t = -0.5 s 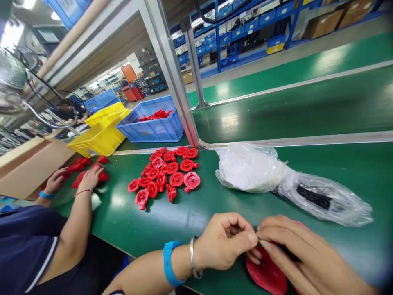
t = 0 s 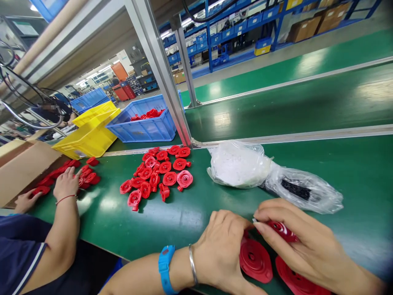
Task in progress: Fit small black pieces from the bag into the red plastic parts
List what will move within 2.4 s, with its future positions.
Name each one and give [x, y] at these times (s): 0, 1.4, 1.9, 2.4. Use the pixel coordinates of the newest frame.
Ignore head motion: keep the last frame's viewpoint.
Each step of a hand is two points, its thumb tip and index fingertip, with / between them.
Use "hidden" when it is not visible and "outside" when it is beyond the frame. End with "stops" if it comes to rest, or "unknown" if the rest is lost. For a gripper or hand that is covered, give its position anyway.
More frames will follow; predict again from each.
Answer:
red round plastic part: [255, 259] [241, 235] [242, 231] [241, 230]
small black ring piece: [254, 220] hidden [243, 229] hidden
left hand: outside/[254, 229] [249, 246]/[246, 215] [242, 246]/[236, 201] [252, 255]/[234, 216]
right hand: [263, 225]/[258, 222] [252, 236]/[246, 238] [261, 233]/[247, 221] [266, 244]/[244, 226]

